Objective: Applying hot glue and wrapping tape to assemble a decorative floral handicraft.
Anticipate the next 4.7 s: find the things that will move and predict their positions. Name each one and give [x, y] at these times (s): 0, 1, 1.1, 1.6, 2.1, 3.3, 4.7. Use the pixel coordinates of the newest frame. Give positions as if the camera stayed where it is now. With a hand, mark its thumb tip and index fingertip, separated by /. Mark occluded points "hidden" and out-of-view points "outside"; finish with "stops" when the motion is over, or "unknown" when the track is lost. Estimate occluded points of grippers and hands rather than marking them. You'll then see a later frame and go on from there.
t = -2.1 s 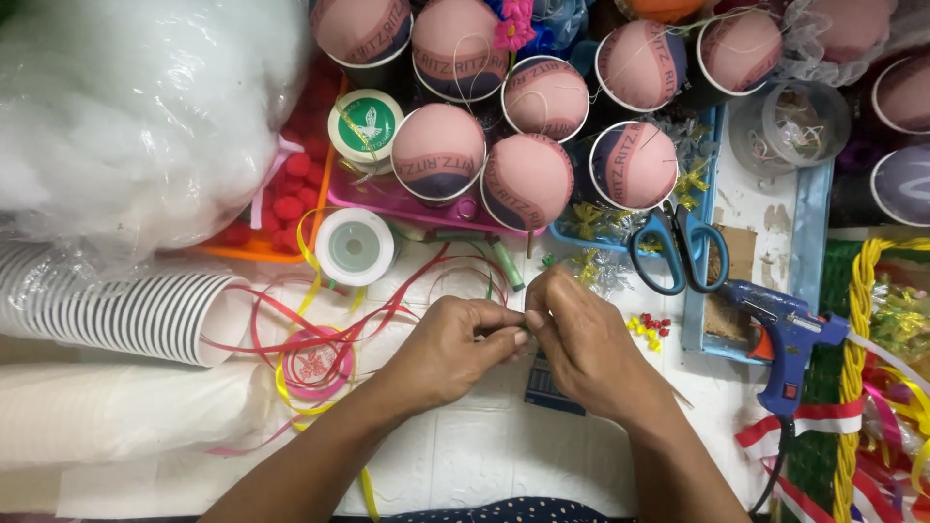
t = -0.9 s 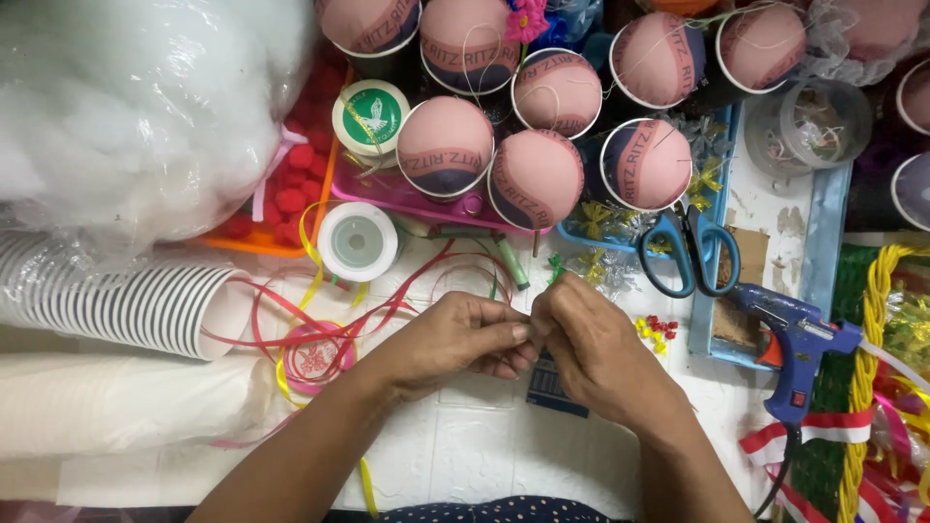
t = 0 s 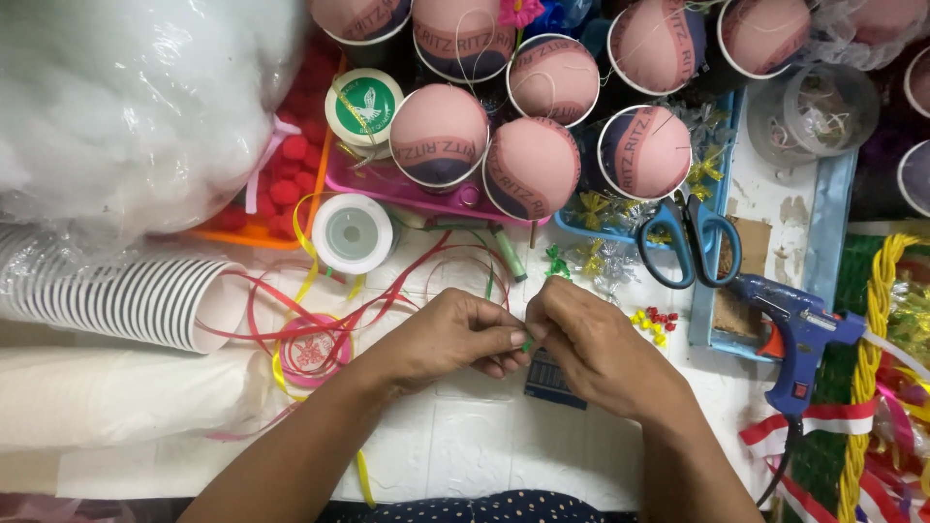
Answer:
small green ribbon piece: [525, 346] [523, 337] [522, 333] [514, 312] [506, 291] [547, 344] [615, 202]
light green thread spool: [510, 254] [510, 254] [510, 254] [510, 254] [510, 254] [562, 280] [578, 316]
left hand: [524, 341]/[532, 343] [523, 325]/[534, 341] [527, 331]/[535, 341] [527, 351]/[533, 358] [498, 303]/[509, 297] [533, 354]/[547, 357] [595, 231]/[612, 233]
right hand: [537, 319]/[535, 337] [538, 320]/[537, 332] [540, 321]/[537, 334] [539, 342]/[547, 352] [545, 301]/[537, 298] [602, 306]/[597, 293] [681, 216]/[589, 185]

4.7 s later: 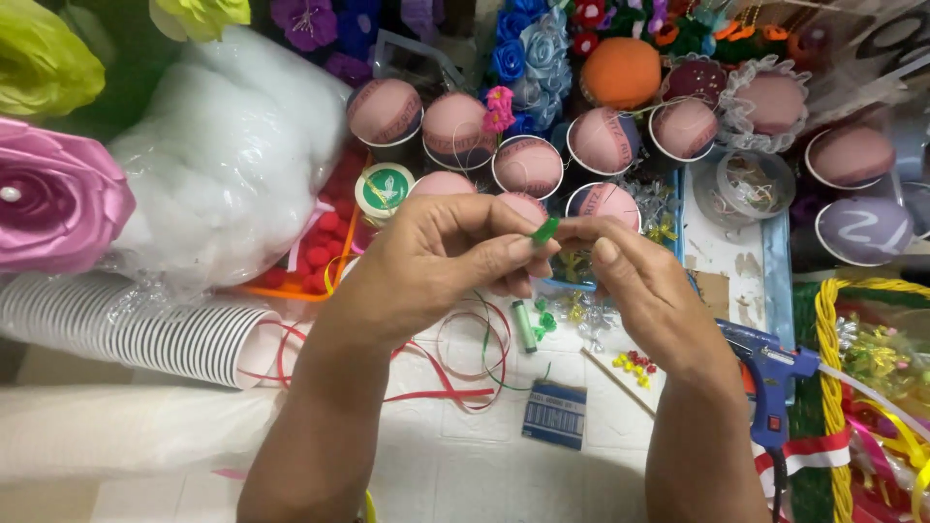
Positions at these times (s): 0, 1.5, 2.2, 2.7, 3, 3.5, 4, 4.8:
small green ribbon piece: [545, 231] [570, 258] [546, 218] [556, 260] [557, 255] [559, 245] [562, 235] [549, 235]
left hand: [532, 248]/[548, 253] [552, 261]/[560, 276] [533, 224]/[530, 254] [541, 262]/[553, 255] [568, 285]/[569, 284] [568, 294]/[560, 300] [545, 245]/[547, 256] [530, 243]/[517, 261]
right hand: [599, 244]/[546, 234] [617, 260]/[614, 269] [570, 258]/[564, 266] [559, 286]/[569, 298] [579, 269]/[588, 283] [572, 272]/[576, 284] [567, 252]/[563, 258] [545, 269]/[565, 283]

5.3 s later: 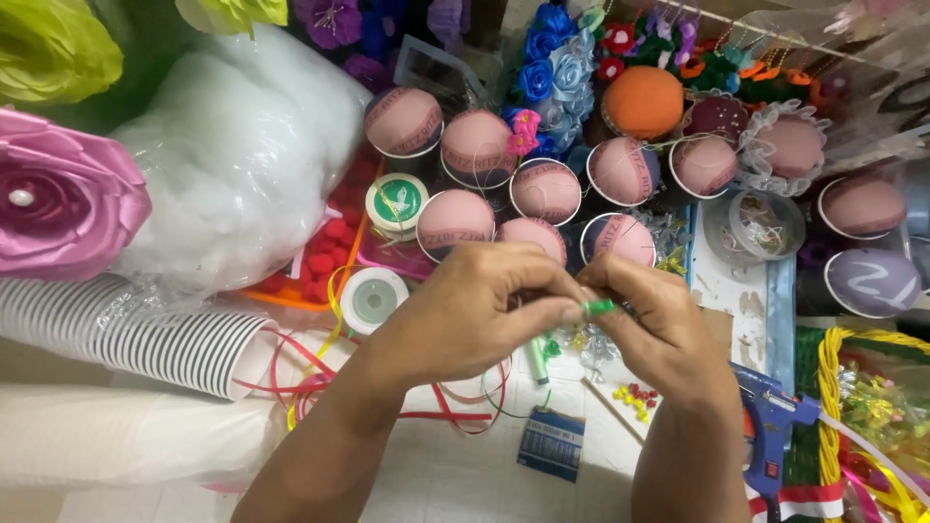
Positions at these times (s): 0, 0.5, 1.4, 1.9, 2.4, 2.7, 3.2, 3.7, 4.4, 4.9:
small green ribbon piece: [599, 308] [584, 257] [574, 247] [577, 252] [589, 258] [587, 261] [587, 259] [593, 258] [572, 252] [568, 247]
left hand: [579, 313]/[583, 309] [568, 267]/[575, 259] [558, 259]/[574, 241] [563, 262]/[579, 245] [571, 270]/[593, 251] [570, 266]/[591, 253] [573, 260]/[582, 264] [585, 262]/[589, 264] [570, 265]/[576, 257] [562, 259]/[569, 254]
right hand: [584, 295]/[587, 314] [552, 294]/[541, 283] [566, 274]/[570, 312] [615, 284]/[598, 224] [586, 271]/[576, 260] [583, 274]/[575, 262] [589, 267]/[583, 252] [600, 258]/[598, 253] [597, 263]/[572, 258] [587, 274]/[574, 281]

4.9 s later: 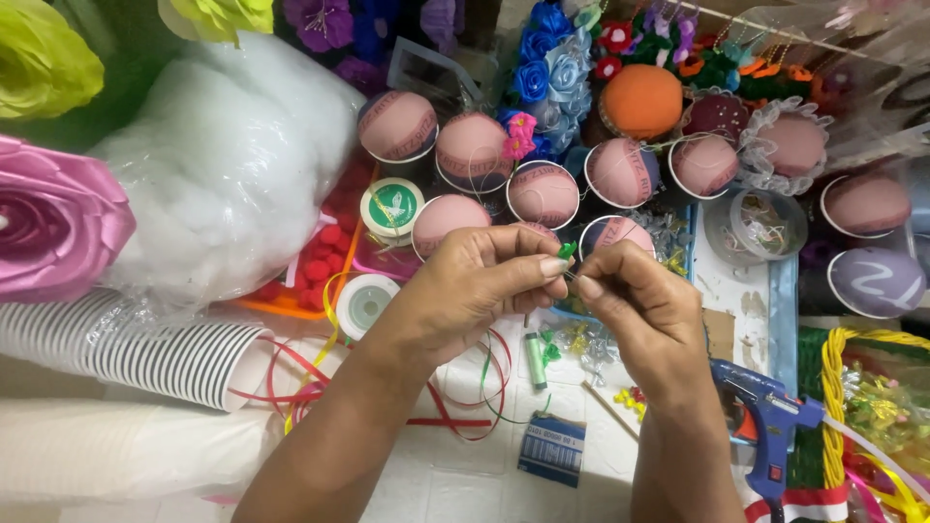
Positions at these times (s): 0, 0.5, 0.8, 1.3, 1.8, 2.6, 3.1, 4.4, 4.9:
small green ribbon piece: [567, 250] [563, 251] [542, 233] [572, 266] [575, 268] [566, 280] hidden [548, 414] hidden
left hand: [561, 262]/[569, 256] [556, 263]/[564, 252] [538, 247]/[545, 235] [566, 275]/[569, 273] [567, 278]/[580, 252] [555, 275]/[561, 239] [568, 284]/[566, 230] [544, 426]/[562, 405] [533, 423]/[543, 410]
right hand: [587, 277]/[573, 284] [605, 279]/[597, 296] [618, 284]/[612, 301] [576, 287]/[556, 261] [584, 279]/[586, 280] [579, 275]/[575, 282] [586, 276]/[568, 271] [581, 367]/[576, 376] [585, 357]/[579, 344]

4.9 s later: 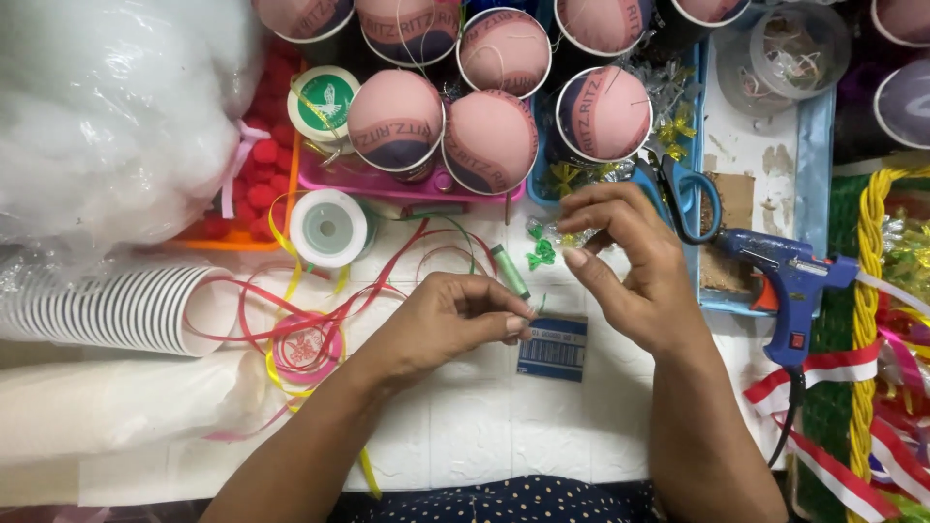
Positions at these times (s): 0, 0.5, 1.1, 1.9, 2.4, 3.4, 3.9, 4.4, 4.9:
left hand: [522, 326]/[534, 312] [501, 296]/[506, 282] [504, 296]/[511, 284] [487, 278]/[494, 274] [504, 324]/[513, 315] [495, 301]/[499, 301] [505, 308]/[513, 295] [500, 288]/[506, 277] [502, 294]/[508, 282]
right hand: [569, 245]/[563, 232] [510, 279]/[507, 277] [526, 270]/[516, 271] [558, 269]/[553, 279] [525, 270]/[519, 275] [512, 277]/[506, 269] [521, 266]/[507, 261] [530, 278]/[523, 282] [529, 281]/[524, 284]

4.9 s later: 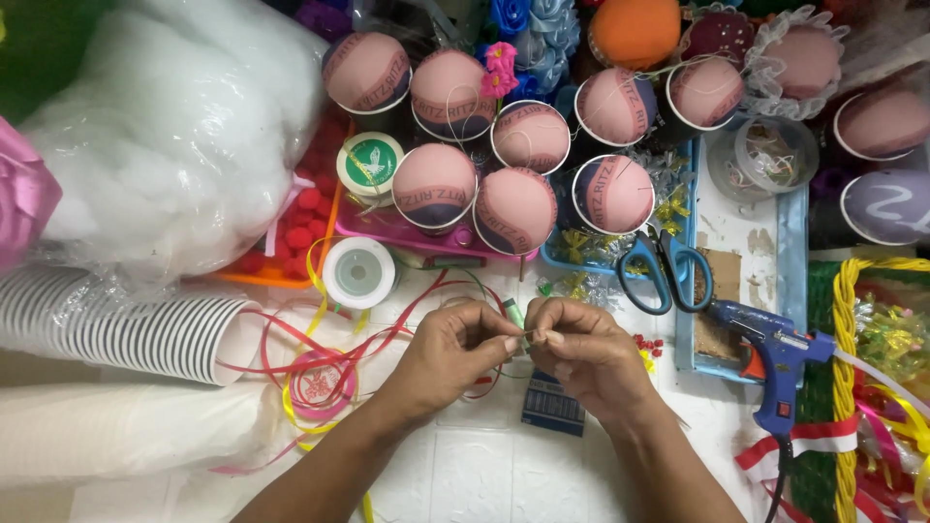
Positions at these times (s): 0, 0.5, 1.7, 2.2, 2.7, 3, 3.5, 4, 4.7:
small green ribbon piece: hidden hidden hidden hidden hidden hidden hidden [494, 344] [461, 347]
left hand: [515, 345]/[519, 334] [507, 346]/[516, 342] [523, 343]/[532, 322] [505, 315]/[510, 312] [481, 303]/[492, 304] [475, 296]/[481, 296] [455, 286]/[468, 283] [454, 284]/[467, 284] [445, 277]/[458, 279]
right hand: [542, 335]/[536, 338] [554, 340]/[549, 343] [535, 328]/[530, 327] [528, 341]/[514, 336] [525, 336]/[512, 324] [507, 344]/[494, 335] [503, 348]/[498, 314] [506, 349]/[499, 309] [510, 350]/[492, 351]

